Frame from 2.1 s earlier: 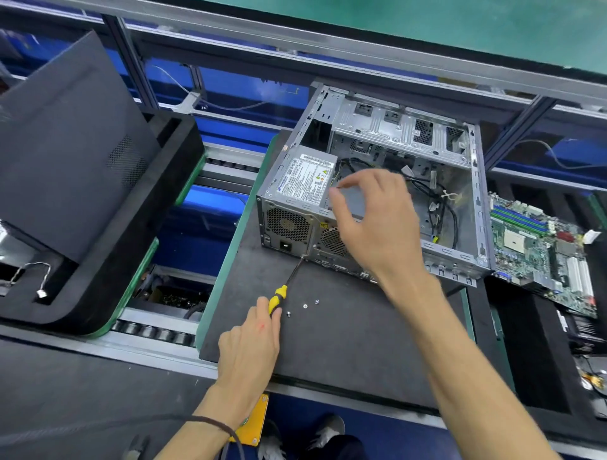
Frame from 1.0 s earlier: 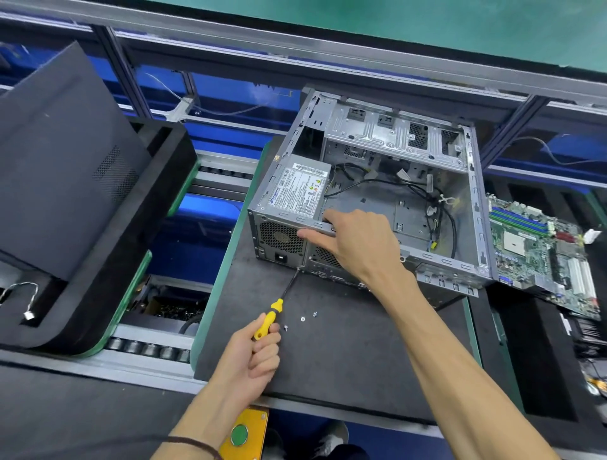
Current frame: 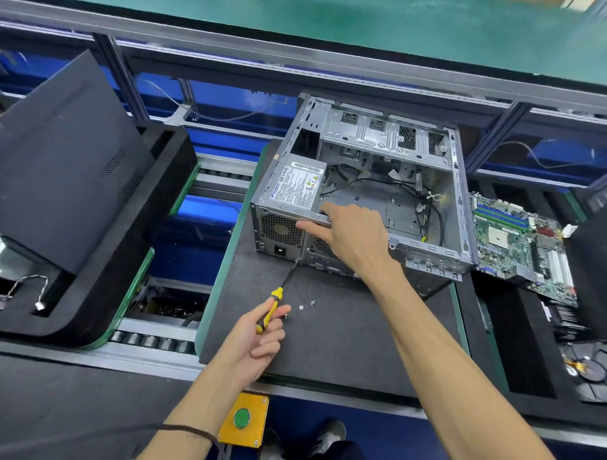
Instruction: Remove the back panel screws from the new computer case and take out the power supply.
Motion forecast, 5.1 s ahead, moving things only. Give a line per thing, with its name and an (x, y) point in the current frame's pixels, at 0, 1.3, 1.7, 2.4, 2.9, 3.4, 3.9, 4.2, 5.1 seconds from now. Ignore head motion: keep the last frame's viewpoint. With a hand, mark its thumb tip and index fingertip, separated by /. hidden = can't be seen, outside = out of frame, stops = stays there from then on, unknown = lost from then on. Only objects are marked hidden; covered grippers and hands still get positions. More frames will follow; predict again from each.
left hand: (277, 299)/(291, 311) (286, 303)/(290, 310) (282, 305)/(288, 317) (278, 311)/(269, 318) (274, 309)/(265, 316) (271, 309)/(260, 315) (269, 315)/(275, 330) (274, 308)/(269, 319) (263, 304)/(276, 323)
right hand: (298, 224)/(332, 223) (299, 221)/(335, 223) (314, 265)/(312, 287) (287, 281)/(280, 288) (288, 274)/(279, 282) (289, 274)/(281, 277) stops

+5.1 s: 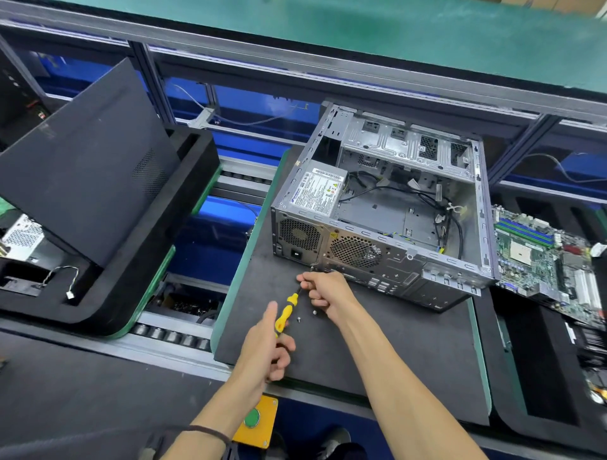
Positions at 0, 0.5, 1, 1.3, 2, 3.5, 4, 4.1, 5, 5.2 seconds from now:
yellow and black screwdriver: (292, 300) (297, 300) (291, 325) (271, 302) (283, 306) stops
small silver screw: (299, 319) (299, 319) (299, 319) (299, 319) (299, 319) (359, 330) (507, 362) (539, 368) hidden hidden
small silver screw: (314, 312) (314, 312) (314, 312) (314, 312) (314, 312) (358, 330) (503, 361) (533, 368) hidden hidden
small silver screw: (327, 309) (327, 309) (327, 309) (327, 309) (329, 310) (361, 330) (510, 362) (541, 369) hidden hidden
small silver screw: (313, 267) (313, 267) (309, 296) (328, 303) hidden (357, 330) (497, 360) (527, 367) hidden hidden
left hand: (278, 306)/(290, 326) (288, 314)/(295, 333) (290, 328)/(290, 340) (274, 306)/(267, 310) (286, 314)/(287, 301) (305, 316)/(310, 317) (500, 345)/(518, 349) (512, 340)/(533, 346) (505, 303)/(543, 316) (420, 220)/(445, 224)
right hand: (305, 276)/(298, 281) (308, 278)/(304, 285) (313, 281)/(304, 293) (331, 278)/(326, 289) (329, 310)/(328, 311) (361, 315)/(347, 310) (478, 336)/(480, 325) (519, 350)/(515, 343) (552, 263)/(543, 290) (467, 201)/(460, 230)

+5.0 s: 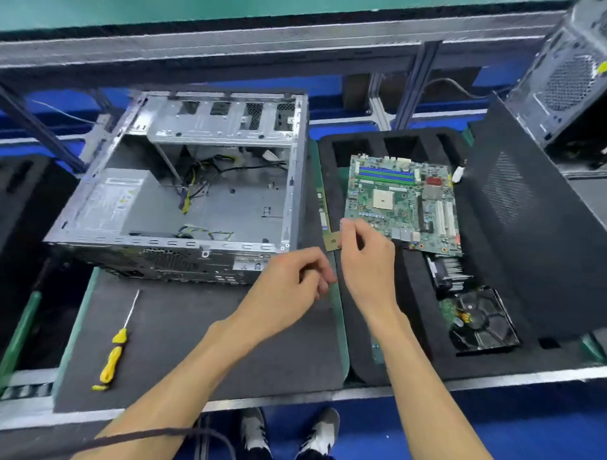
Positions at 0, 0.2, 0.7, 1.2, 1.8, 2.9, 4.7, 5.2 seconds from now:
grey metal power supply: (123, 206) (123, 206) (144, 202) (145, 215) (145, 219) (158, 196) (220, 176) (344, 163)
left hand: (303, 277)/(331, 283) (161, 223)/(184, 221) (149, 199)/(143, 165) (161, 172)/(162, 174) (176, 175)/(155, 183) (167, 199)/(127, 153) (87, 103)/(119, 94) (214, 103)/(218, 96)
right hand: (347, 220)/(345, 250) (207, 188)/(218, 219) (141, 222)/(184, 248) (153, 219)/(193, 244) (120, 252)/(184, 251) (160, 191)/(174, 208) (168, 155)/(219, 96) (371, 126)/(321, 105)

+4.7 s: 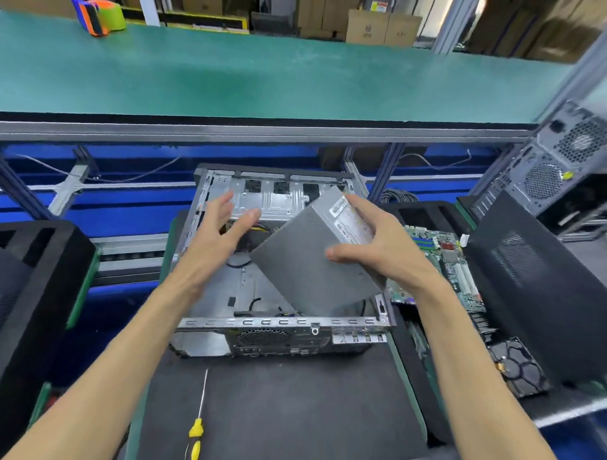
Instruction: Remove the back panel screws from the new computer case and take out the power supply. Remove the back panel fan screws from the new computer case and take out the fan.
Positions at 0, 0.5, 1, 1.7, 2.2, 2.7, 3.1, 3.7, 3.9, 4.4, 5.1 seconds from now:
yellow and black screwdriver: (196, 428) (196, 428) (196, 428) (196, 428) (196, 428) (196, 428) (196, 428) (205, 420) (232, 402) (232, 400) (217, 396)
grey metal power supply: (318, 256) (466, 258) (539, 271) (459, 342) (440, 368) (463, 370) stops
left hand: (258, 209)/(238, 188) (347, 206)/(347, 200) (495, 223)/(505, 247) (487, 312)/(449, 301) (459, 337)/(437, 330) (446, 321)/(418, 276) (378, 327)/(395, 334) (213, 419)/(203, 425) (235, 405)/(238, 402) (233, 399)/(239, 392) (208, 398)/(230, 416)
right hand: (325, 251)/(337, 196) (538, 250)/(500, 234) outside/(591, 265) (470, 387)/(514, 352) (449, 409)/(486, 385) (481, 357)/(501, 322) (378, 304)/(363, 277) (238, 406)/(229, 417) (238, 380)/(219, 387) (232, 367)/(216, 382) (239, 342)/(245, 362)

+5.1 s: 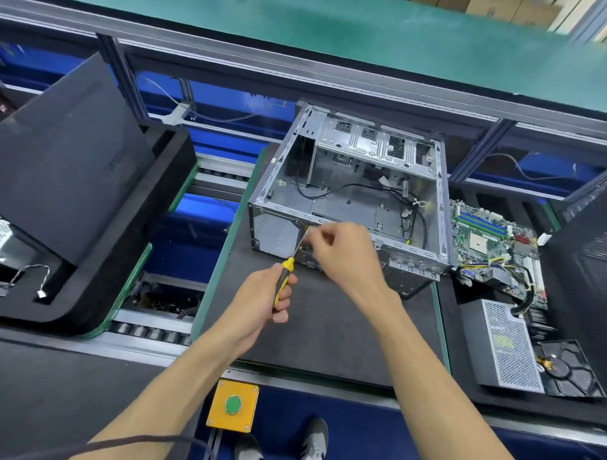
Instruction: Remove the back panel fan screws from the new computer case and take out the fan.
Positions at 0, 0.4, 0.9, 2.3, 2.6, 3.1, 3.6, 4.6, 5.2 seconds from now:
left hand: (281, 264)/(295, 282) (297, 269)/(292, 283) (293, 257)/(296, 273) (296, 269)/(284, 275) (297, 263)/(308, 279) (297, 274)/(283, 278) (299, 264)/(304, 278) (297, 269)/(279, 280) (295, 274)/(281, 273)
right hand: (316, 229)/(314, 249) (325, 214)/(319, 217) (324, 215)/(320, 221) (327, 215)/(324, 223) (326, 215)/(325, 223) (328, 216)/(326, 226) (328, 217)/(328, 230) (328, 216)/(329, 229) (323, 219)/(322, 223)

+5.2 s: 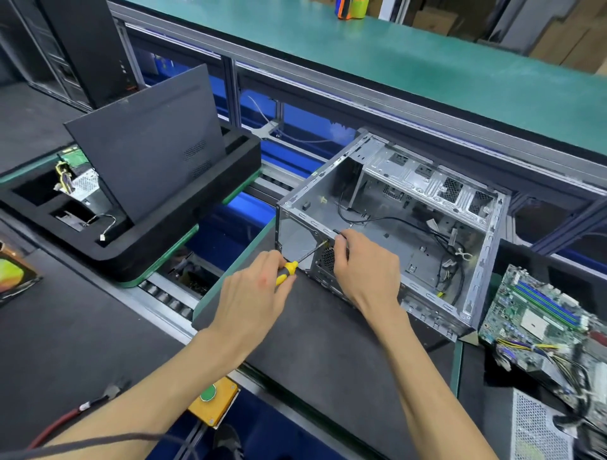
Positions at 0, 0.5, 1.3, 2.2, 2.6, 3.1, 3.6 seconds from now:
yellow and black screwdriver: (290, 267) (302, 275) (300, 276) (303, 279) (293, 272) (302, 278) (297, 272)
left hand: (295, 280)/(282, 274) (300, 269)/(313, 284) (299, 272)/(305, 282) (300, 274)/(314, 277) (297, 284)/(286, 278) (303, 274)/(307, 287) (305, 272)/(300, 281)

